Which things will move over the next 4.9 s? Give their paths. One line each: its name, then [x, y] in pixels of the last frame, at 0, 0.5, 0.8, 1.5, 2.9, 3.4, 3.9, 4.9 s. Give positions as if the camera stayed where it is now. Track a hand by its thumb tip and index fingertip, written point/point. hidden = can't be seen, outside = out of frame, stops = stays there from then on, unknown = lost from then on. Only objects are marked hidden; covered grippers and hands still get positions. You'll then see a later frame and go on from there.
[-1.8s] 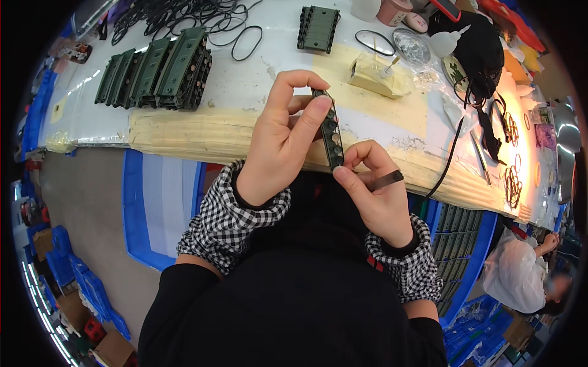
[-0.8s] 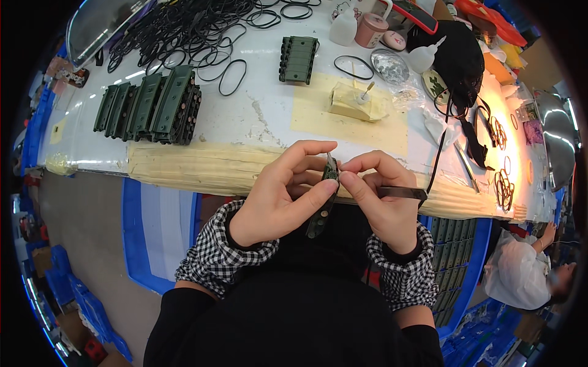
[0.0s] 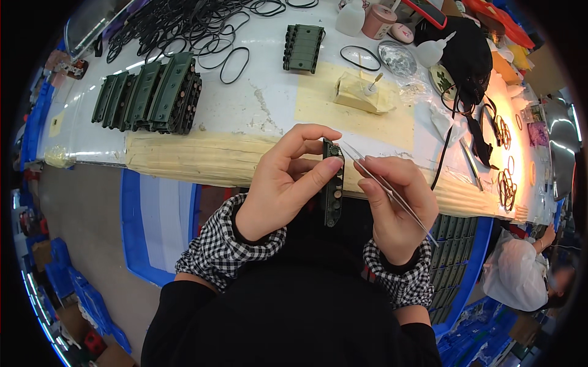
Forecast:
metal tweezers: [390, 192] [391, 193] [382, 199] [399, 177] [381, 182] [398, 197] [393, 198] [403, 191]
left hand: [333, 166]/[336, 137] [333, 165]/[336, 136] [334, 169]/[336, 139] [333, 169]/[343, 137] [325, 184]/[329, 166] stops
right hand: [358, 182]/[370, 162] [356, 175]/[364, 163] [352, 179]/[361, 171] [366, 165]/[370, 151] [353, 174]/[356, 164] [368, 190]/[370, 176] [361, 191]/[361, 177] [367, 184]/[367, 173]

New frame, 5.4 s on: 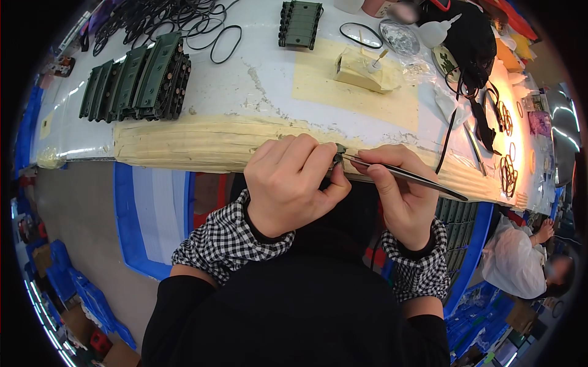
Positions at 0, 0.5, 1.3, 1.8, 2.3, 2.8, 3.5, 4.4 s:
green toy tank chassis: [336, 158] [336, 157] [337, 156] [343, 160] [343, 164] [333, 160] [325, 157] [341, 79]
metal tweezers: [404, 174] [394, 197] [380, 207] [396, 175] [394, 167] [387, 163] [376, 162] [428, 97]
left hand: [330, 166]/[332, 149] [331, 164]/[329, 152] [335, 165]/[332, 145] [334, 168]/[337, 152] [338, 172]/[341, 156] [327, 170]/[329, 153] [320, 166]/[319, 150] [333, 86]/[334, 68]
right hand: [368, 166]/[366, 155] [358, 174]/[358, 163] [350, 174]/[356, 164] [361, 168]/[368, 147] [360, 165]/[365, 153] [353, 161]/[355, 148] [341, 163]/[347, 152] [406, 65]/[411, 55]

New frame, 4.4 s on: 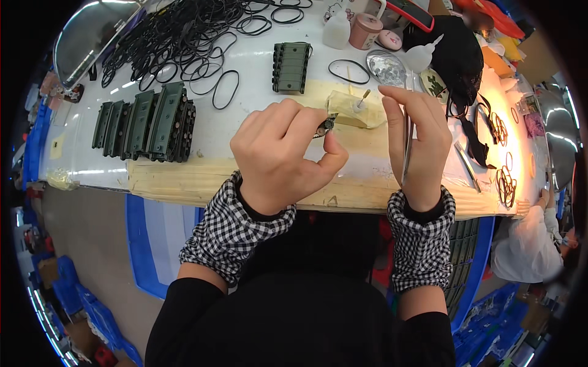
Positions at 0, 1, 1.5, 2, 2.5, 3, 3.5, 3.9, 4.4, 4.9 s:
green toy tank chassis: [324, 127] [335, 121] [336, 121] [336, 122] [310, 132] [332, 163] [331, 165] [330, 167] [328, 167] [321, 162]
metal tweezers: [407, 133] [408, 128] [407, 129] [405, 127] [394, 127] [414, 155] [407, 157] [404, 159] [428, 141] [402, 148]
thin glue applicator needle: [364, 96] [358, 111] [358, 110] [358, 106] [367, 103] [358, 136] [354, 139] [351, 139] [380, 102] [361, 98]
left hand: [318, 133]/[318, 117] [322, 130]/[323, 113] [324, 131]/[324, 115] [324, 134]/[325, 115] [304, 131]/[302, 120] [314, 146]/[328, 141] [311, 152]/[325, 144] [311, 153]/[324, 146] [307, 156]/[317, 148] [300, 155]/[307, 144]
right hand: [386, 103]/[390, 93] [382, 94]/[374, 93] [379, 94]/[370, 94] [377, 92]/[368, 92] [382, 95]/[387, 94] [394, 120]/[375, 122] [374, 129]/[370, 126] [372, 130]/[368, 127] [406, 96]/[403, 96] [368, 118]/[382, 100]

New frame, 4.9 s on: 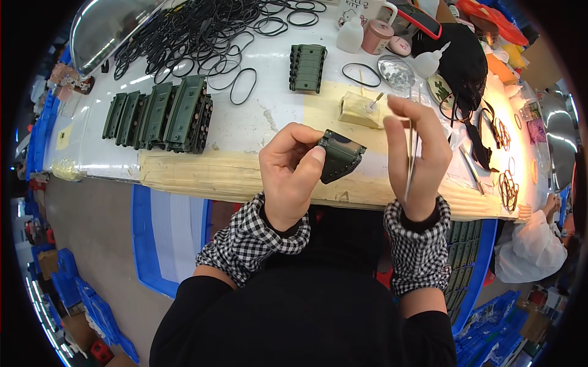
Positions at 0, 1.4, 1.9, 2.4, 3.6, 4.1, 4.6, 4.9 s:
green toy tank chassis: [338, 157] [350, 174] [345, 169] [329, 164] [336, 163] [340, 160] [354, 139] [353, 138]
metal tweezers: [413, 147] [388, 188] [387, 186] [380, 182] [383, 185] [394, 180] [429, 163] [420, 155]
left hand: [319, 150]/[325, 140] [335, 166]/[339, 162] [333, 161]/[333, 159] [310, 156]/[314, 149] [319, 158]/[320, 148] [321, 144]/[332, 140] [346, 162]/[342, 141] [345, 164]/[339, 140]
right hand: [383, 118]/[395, 102] [356, 174]/[364, 157] [352, 167]/[356, 149] [348, 170]/[345, 144] [354, 171]/[352, 148] [360, 161]/[361, 138] [405, 114]/[381, 101] [394, 117]/[380, 110]

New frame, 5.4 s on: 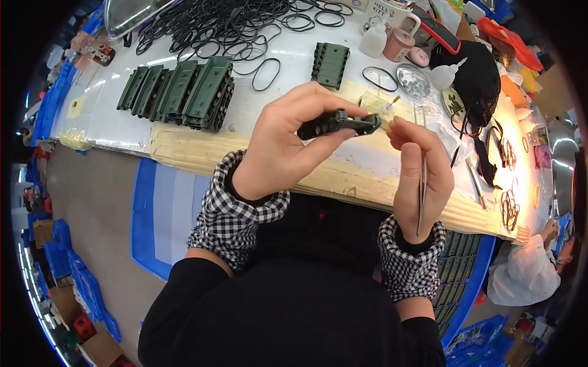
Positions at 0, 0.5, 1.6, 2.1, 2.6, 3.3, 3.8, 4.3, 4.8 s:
green toy tank chassis: [338, 124] [368, 151] [363, 161] [356, 159] [361, 157] [327, 167] [274, 121] [252, 102] [251, 107]
metal tweezers: [423, 172] [407, 184] [406, 172] [416, 176] [415, 172] [372, 191] [326, 107] [317, 88] [323, 75]
green toy tank chassis: [330, 64] [330, 64] [330, 64] [330, 64] [330, 64] [330, 64] [330, 64] [316, 57] [314, 61]
left hand: [342, 135]/[357, 112] [350, 150]/[354, 120] [348, 158]/[348, 118] [346, 154]/[344, 119] [342, 170]/[347, 139] [278, 140]/[316, 131] [281, 137]/[264, 98] [259, 122]/[252, 106] [258, 111]/[256, 90]
right hand: [402, 141]/[401, 124] [372, 150]/[382, 140] [368, 152]/[371, 146] [390, 138]/[373, 133] [384, 136]/[373, 130] [339, 184]/[339, 159] [306, 93]/[328, 83] [318, 72]/[320, 64] [329, 63]/[326, 56]

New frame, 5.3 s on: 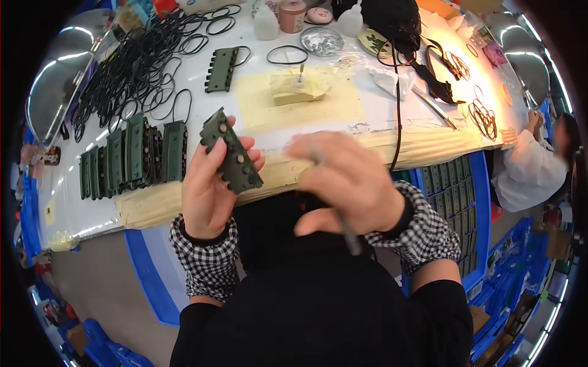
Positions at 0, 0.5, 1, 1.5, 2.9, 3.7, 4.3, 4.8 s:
metal tweezers: [338, 206] [364, 182] [385, 161] [402, 144] [376, 125] [366, 140] [370, 129] [375, 140]
green toy tank chassis: [231, 152] [278, 165] [266, 167] [311, 176] [275, 188] [243, 187] [245, 184] [254, 190]
black rubber track loop: hidden hidden [484, 94] [354, 143] [310, 133] [297, 155] [294, 151] [314, 161]
left hand: [214, 142]/[231, 121] [266, 154]/[281, 136] [254, 159]/[268, 141] [309, 165]/[330, 145] [277, 195]/[293, 158] [226, 173]/[259, 132] [235, 169]/[256, 131] [246, 185]/[279, 145]
right hand: [297, 228]/[308, 179] [491, 99]/[493, 103] [490, 88]/[490, 88] [361, 125]/[353, 116] [335, 124]/[315, 116] [319, 150]/[314, 149] [324, 138]/[313, 136] [331, 139]/[325, 139]

